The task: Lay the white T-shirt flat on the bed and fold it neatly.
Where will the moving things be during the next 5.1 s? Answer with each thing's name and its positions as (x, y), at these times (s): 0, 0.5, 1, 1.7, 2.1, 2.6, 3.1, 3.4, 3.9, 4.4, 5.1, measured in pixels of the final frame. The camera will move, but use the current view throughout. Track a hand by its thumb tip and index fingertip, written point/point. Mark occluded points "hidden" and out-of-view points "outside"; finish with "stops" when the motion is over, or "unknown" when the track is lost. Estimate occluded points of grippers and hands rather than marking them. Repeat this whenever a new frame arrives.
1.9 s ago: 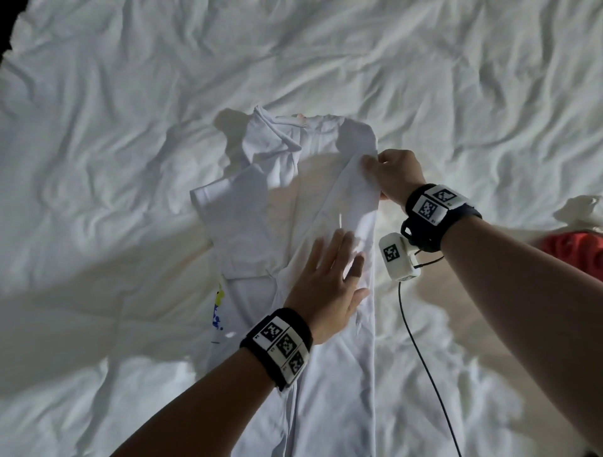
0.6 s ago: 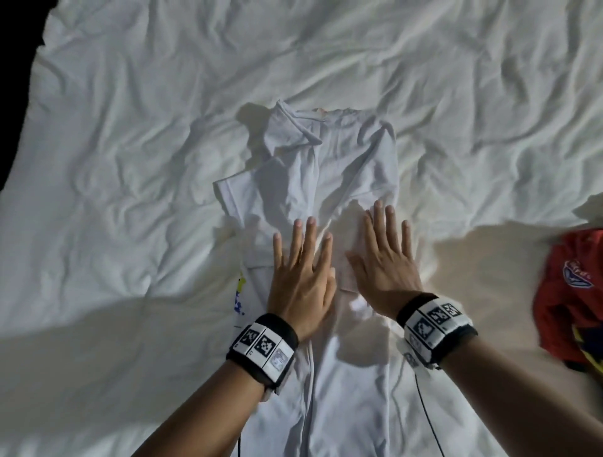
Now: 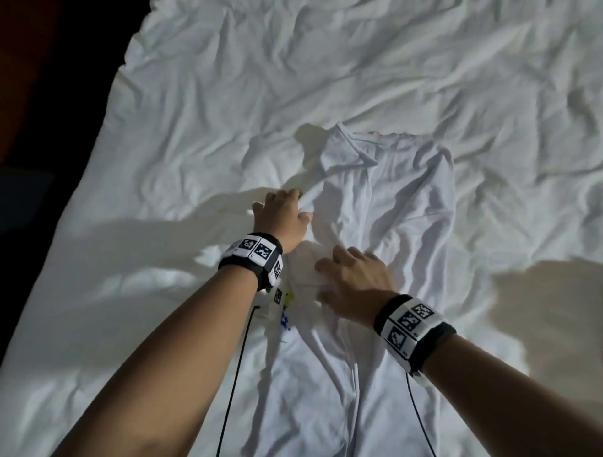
white T-shirt with Colour Run print: (363, 287) (358, 292) (361, 297) (360, 305) (364, 300) (367, 291) (367, 284) (368, 278) (366, 293) (365, 342) (358, 359)
left hand: (305, 211)/(296, 200) (321, 195)/(297, 196) (322, 198)/(320, 207) (315, 268)/(306, 282) (321, 250)/(297, 263) (352, 251)/(345, 209) (352, 229)/(339, 190) (354, 200)/(338, 162) (349, 270)/(334, 230) (315, 430)/(317, 415) outside
right hand: (320, 299)/(325, 275) (328, 267)/(316, 295) (328, 266)/(331, 275) (382, 298)/(390, 301) (381, 295)/(400, 266) (352, 298)/(367, 259) (392, 229)/(412, 199) (388, 201)/(413, 172) (382, 278)/(401, 245) (372, 451)/(369, 438) outside

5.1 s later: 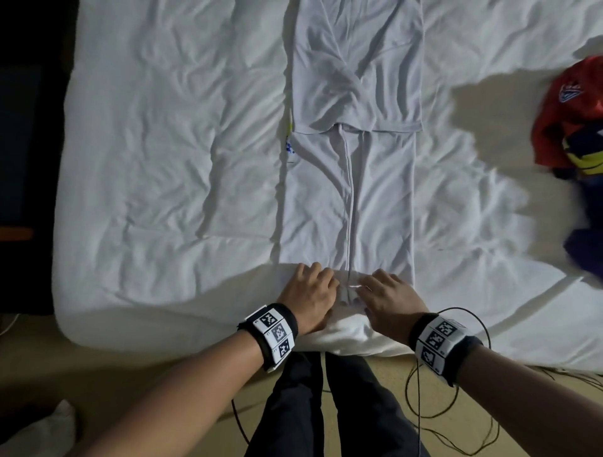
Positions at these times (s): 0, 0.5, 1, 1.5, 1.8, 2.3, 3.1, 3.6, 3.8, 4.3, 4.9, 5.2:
white T-shirt with Colour Run print: (351, 146) (356, 122) (354, 99) (355, 98) (354, 95) (357, 93) (356, 97) (357, 85) (355, 89) (355, 125) (361, 157) (361, 152)
left hand: (315, 300)/(316, 300) (319, 209)/(319, 207) (306, 113)/(308, 113) (304, 96)/(296, 99) (291, 114)/(289, 126) (291, 123)/(282, 126) (338, 134)/(333, 100) (327, 197)/(326, 163) (316, 198)/(319, 166) (306, 219)/(322, 201) (308, 193)/(307, 199) (309, 143)/(312, 147)
right hand: (373, 307)/(367, 298) (396, 222)/(386, 218) (410, 113)/(403, 112) (410, 99)/(420, 90) (410, 116)/(413, 120) (420, 99)/(431, 95) (369, 132)/(382, 104) (364, 197)/(372, 157) (384, 192)/(380, 161) (407, 234)/(382, 208) (416, 224)/(403, 209) (428, 151)/(420, 153)

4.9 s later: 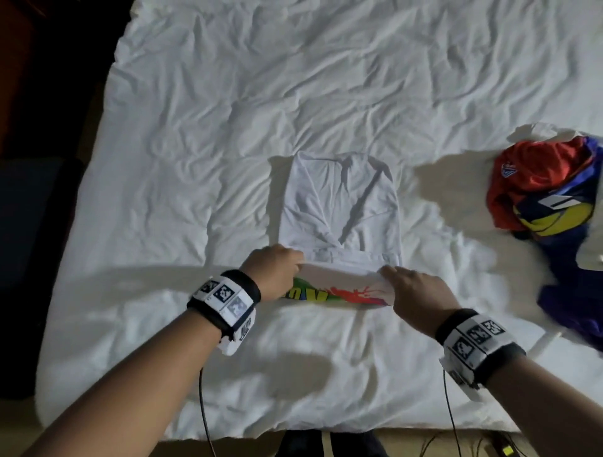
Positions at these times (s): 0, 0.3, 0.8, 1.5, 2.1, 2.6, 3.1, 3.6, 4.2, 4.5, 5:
white T-shirt with Colour Run print: (339, 231) (341, 223) (340, 207) (339, 192) (342, 195) (341, 197) (340, 200) (341, 198) (339, 185) (337, 180) (271, 156)
left hand: (294, 265)/(293, 270) (294, 218)/(297, 222) (296, 171)/(292, 173) (288, 178)/(279, 183) (280, 206)/(283, 213) (279, 204)/(280, 212) (311, 219)/(304, 195) (321, 191)/(314, 167) (411, 184)/(379, 191) (377, 186)/(367, 185) (258, 168)/(251, 168)
right hand: (394, 290)/(381, 276) (398, 222)/(392, 224) (393, 174)/(390, 174) (395, 186)/(399, 190) (398, 205)/(398, 213) (402, 205)/(404, 205) (356, 215)/(362, 195) (364, 201)/(374, 180) (376, 226)/(390, 223) (367, 220)/(377, 213) (262, 205)/(262, 178)

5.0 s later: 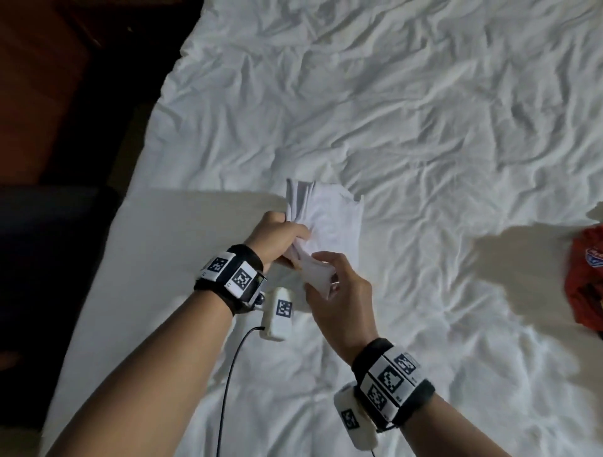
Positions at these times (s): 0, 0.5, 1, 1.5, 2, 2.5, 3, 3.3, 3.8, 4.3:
white T-shirt with Colour Run print: (323, 231) (283, 264) (309, 297) (309, 308) (307, 308) (305, 304) (306, 300) (304, 300) (305, 303) (304, 308)
left hand: (305, 238)/(298, 238) (210, 267)/(212, 276) (238, 298)/(240, 308) (238, 271)/(235, 275) (229, 265)/(223, 280) (231, 317)/(224, 333) (231, 342)/(231, 356) (281, 335)/(265, 300) (275, 301)/(258, 268) (251, 321)/(239, 290)
right hand: (311, 289)/(314, 260) (303, 263)/(325, 262) (319, 294)/(344, 292) (332, 263)/(339, 263) (322, 252)/(330, 257) (332, 304)/(345, 308) (337, 326)/(353, 338) (293, 338)/(298, 301) (299, 299)/(313, 263) (319, 316)/(323, 285)

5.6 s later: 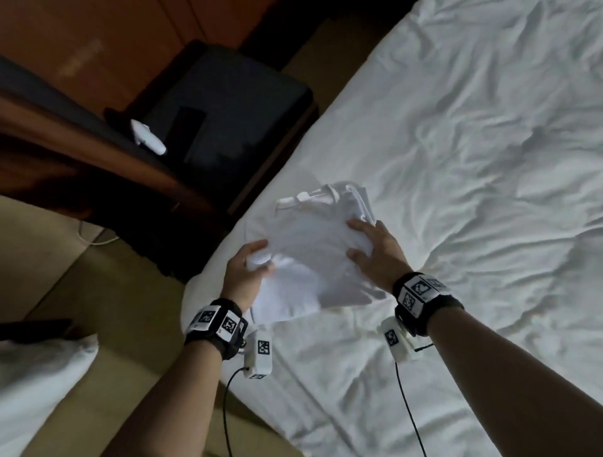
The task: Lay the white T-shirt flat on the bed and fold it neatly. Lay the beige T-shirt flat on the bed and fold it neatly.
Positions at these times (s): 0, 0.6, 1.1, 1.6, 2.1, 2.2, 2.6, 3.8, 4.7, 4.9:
white T-shirt with Colour Run print: (314, 254) (315, 258) (338, 254) stops
left hand: (273, 267)/(269, 244) (302, 282)/(284, 254) (480, 322)/(477, 303) outside outside outside unknown
right hand: (351, 252)/(348, 223) (343, 286)/(350, 253) (542, 340)/(536, 319) outside outside outside unknown

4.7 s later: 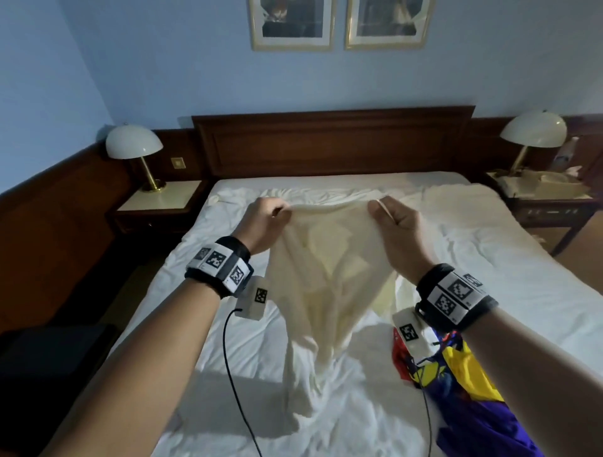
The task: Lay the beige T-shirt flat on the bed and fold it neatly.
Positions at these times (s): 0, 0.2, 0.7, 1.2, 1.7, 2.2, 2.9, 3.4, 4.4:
beige T-shirt: (328, 287) (338, 287) (323, 302) (328, 314) (320, 320) (336, 327) (316, 331) (314, 313) (280, 355)
left hand: (291, 209)/(284, 225) (307, 222)/(308, 228) (290, 223)/(296, 224) (291, 238)/(274, 256) (327, 256)/(314, 266) (317, 251)/(329, 295) (349, 259)/(350, 268) (251, 291)/(244, 302) (178, 333)/(176, 340)
right hand: (370, 203)/(376, 226) (397, 191)/(395, 211) (370, 218)/(357, 233) (361, 243)/(360, 253) (351, 242)/(348, 255) (367, 227)/(361, 245) (335, 278)/(344, 251) (362, 233)/(371, 245) (388, 325)/(393, 325)

